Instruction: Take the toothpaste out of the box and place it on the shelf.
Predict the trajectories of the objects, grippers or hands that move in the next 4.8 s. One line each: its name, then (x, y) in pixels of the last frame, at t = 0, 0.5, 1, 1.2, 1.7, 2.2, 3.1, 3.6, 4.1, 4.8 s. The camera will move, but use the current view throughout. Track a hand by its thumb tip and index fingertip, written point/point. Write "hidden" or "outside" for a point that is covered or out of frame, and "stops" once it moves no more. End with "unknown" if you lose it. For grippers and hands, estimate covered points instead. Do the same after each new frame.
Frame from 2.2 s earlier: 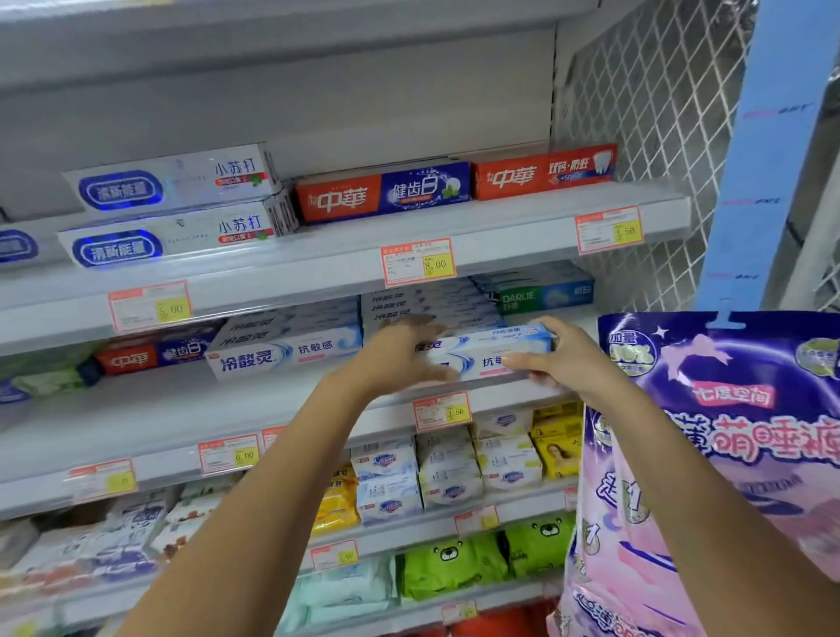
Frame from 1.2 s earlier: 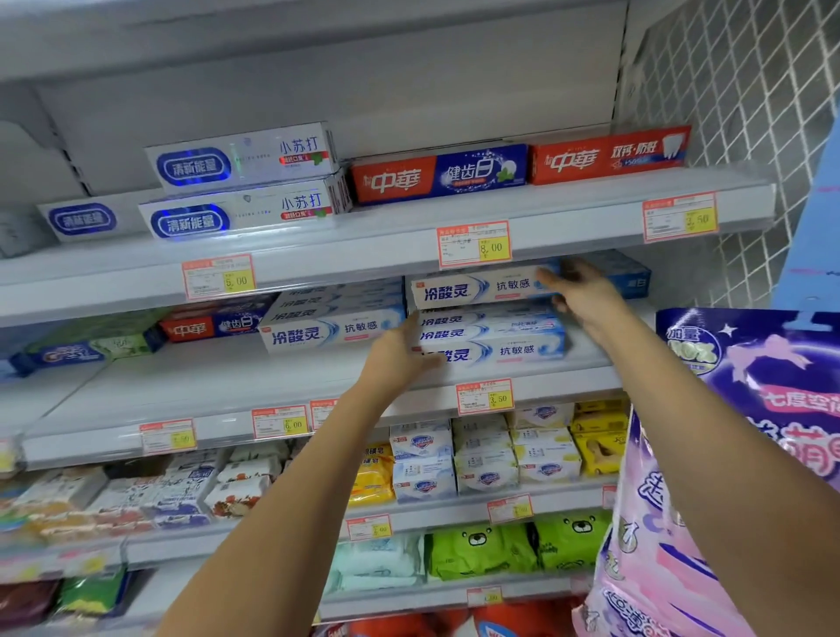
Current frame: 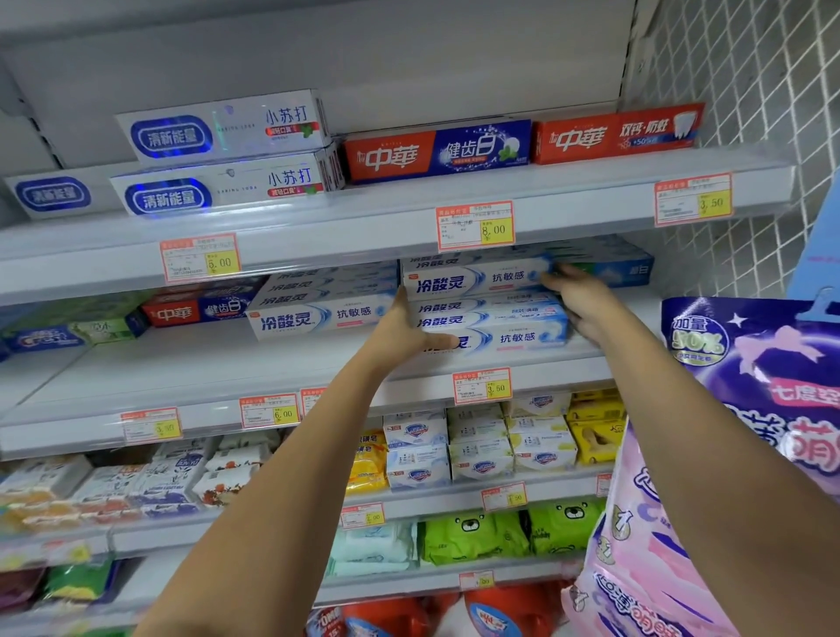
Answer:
left hand: (460, 341)/(427, 290) (458, 344)/(426, 294) (354, 498)/(344, 521) outside outside outside outside outside outside outside
right hand: (536, 278)/(531, 272) (536, 276)/(528, 281) (473, 473)/(456, 462) (423, 632)/(400, 615) outside outside outside outside outside outside

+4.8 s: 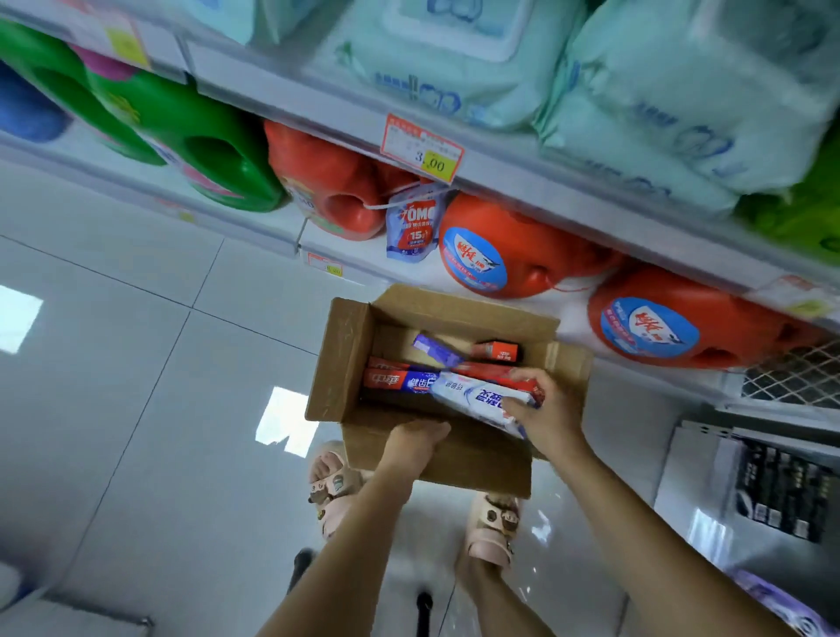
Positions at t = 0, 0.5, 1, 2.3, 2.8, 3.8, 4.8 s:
white and blue toothpaste box: (483, 402) (578, 472) hidden hidden hidden hidden hidden
red toothpaste box: (499, 377) (607, 348) hidden hidden hidden hidden hidden
open cardboard box: (446, 387) (442, 410) (442, 410) hidden hidden hidden hidden
left hand: (448, 427)/(448, 427) (619, 410)/(623, 361) unknown
right hand: (502, 400)/(509, 380) (816, 567)/outside unknown

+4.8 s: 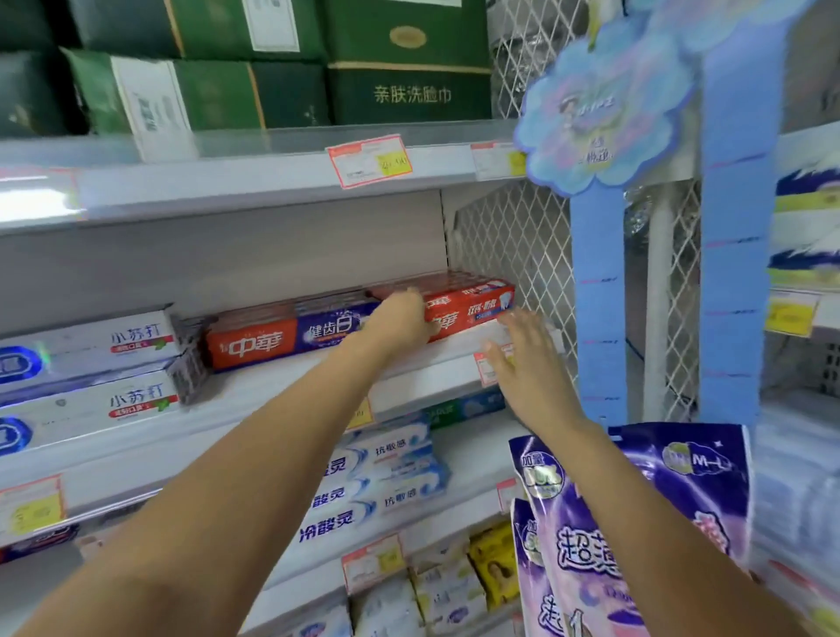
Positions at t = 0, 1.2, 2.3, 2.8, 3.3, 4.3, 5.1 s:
red toothpaste box: (459, 310) (427, 334) hidden hidden hidden hidden hidden
left hand: (438, 323)/(419, 309) (398, 437)/(382, 469) outside outside outside outside outside
right hand: (489, 340)/(500, 310) (427, 454)/(460, 481) outside outside outside outside outside

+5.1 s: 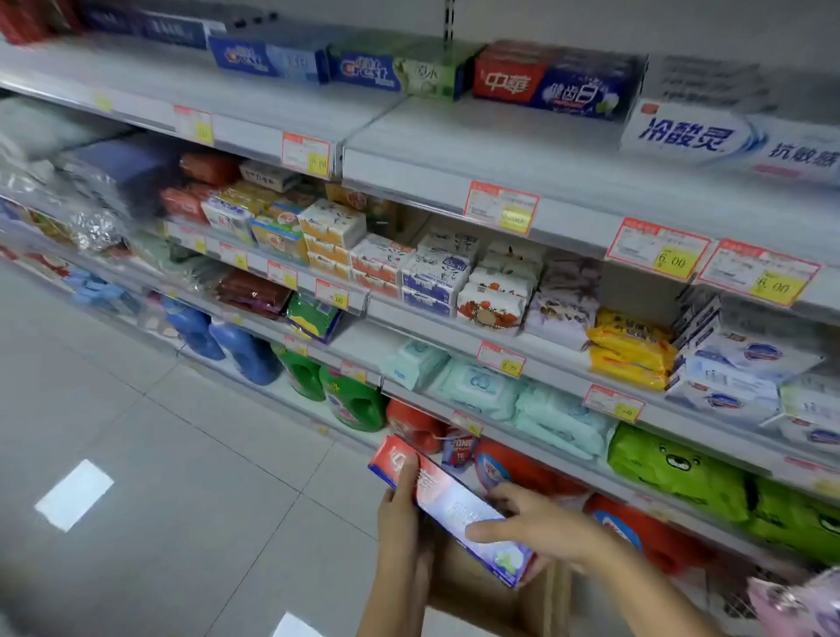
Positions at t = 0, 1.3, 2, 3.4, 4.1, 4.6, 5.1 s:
red and blue toothpaste boxes: (450, 510) (502, 103) (508, 111) (511, 79) hidden hidden hidden
open cardboard box: (496, 588) (496, 588) (496, 588) (496, 588) (496, 588) (496, 588) (458, 527)
left hand: (427, 451)/(440, 469) (398, 121)/(396, 148) (391, 123)/(404, 131) (375, 128)/(386, 116) (425, 524)/(425, 515) (434, 573)/(439, 559) (443, 578)/(444, 565)
right hand: (459, 536)/(472, 501) (531, 160)/(556, 79) (529, 115)/(542, 71) (523, 101)/(528, 72) (519, 543)/(500, 522) (513, 567)/(517, 535) (498, 553)/(508, 546)

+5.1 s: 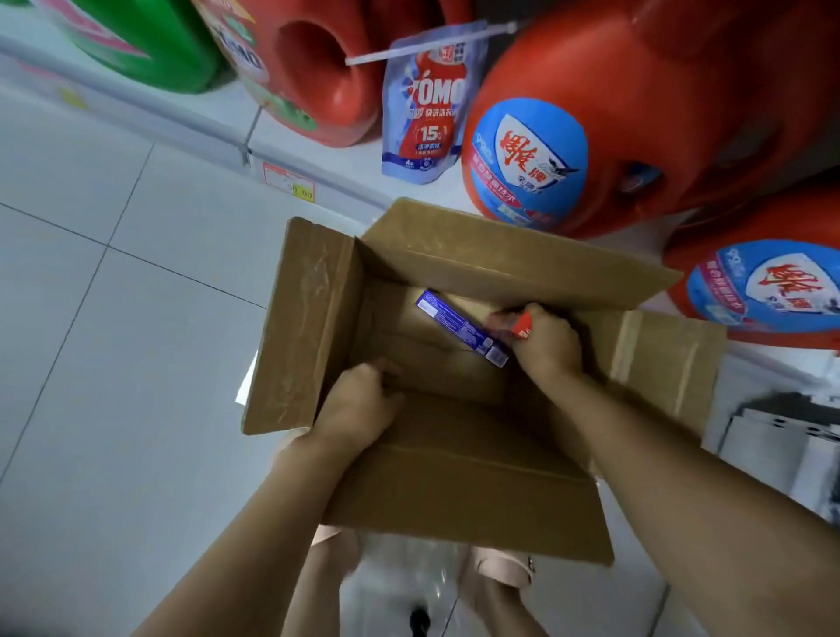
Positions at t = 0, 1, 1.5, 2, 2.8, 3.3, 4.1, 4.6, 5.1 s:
red toothpaste box: (514, 324) (390, 384) (402, 383) hidden hidden hidden hidden hidden hidden
red and blue toothpaste box: (462, 328) (437, 335) (495, 399) hidden hidden hidden hidden hidden hidden
left hand: (399, 392)/(400, 364) (386, 390)/(356, 376) (388, 396)/(351, 364) unknown
right hand: (505, 331)/(523, 317) (448, 371)/(470, 347) (498, 423)/(498, 407) unknown

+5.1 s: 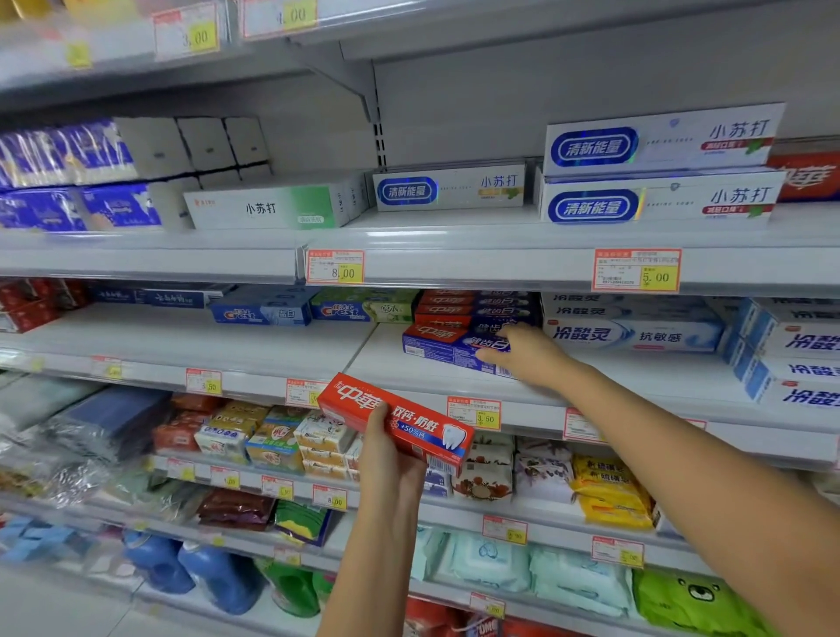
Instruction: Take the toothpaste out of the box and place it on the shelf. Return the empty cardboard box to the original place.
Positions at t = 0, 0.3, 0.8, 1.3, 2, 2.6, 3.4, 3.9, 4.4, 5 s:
red toothpaste box: (396, 419) (397, 418) (391, 422) (412, 404) outside outside outside outside hidden hidden
left hand: (393, 397)/(400, 403) (396, 394)/(401, 402) (388, 398)/(393, 406) (420, 389)/(420, 390) outside outside outside outside (783, 515)/(752, 553) outside
right hand: (476, 353)/(496, 341) (487, 368)/(482, 323) (495, 338)/(483, 304) (469, 338)/(469, 311) outside outside outside outside outside outside

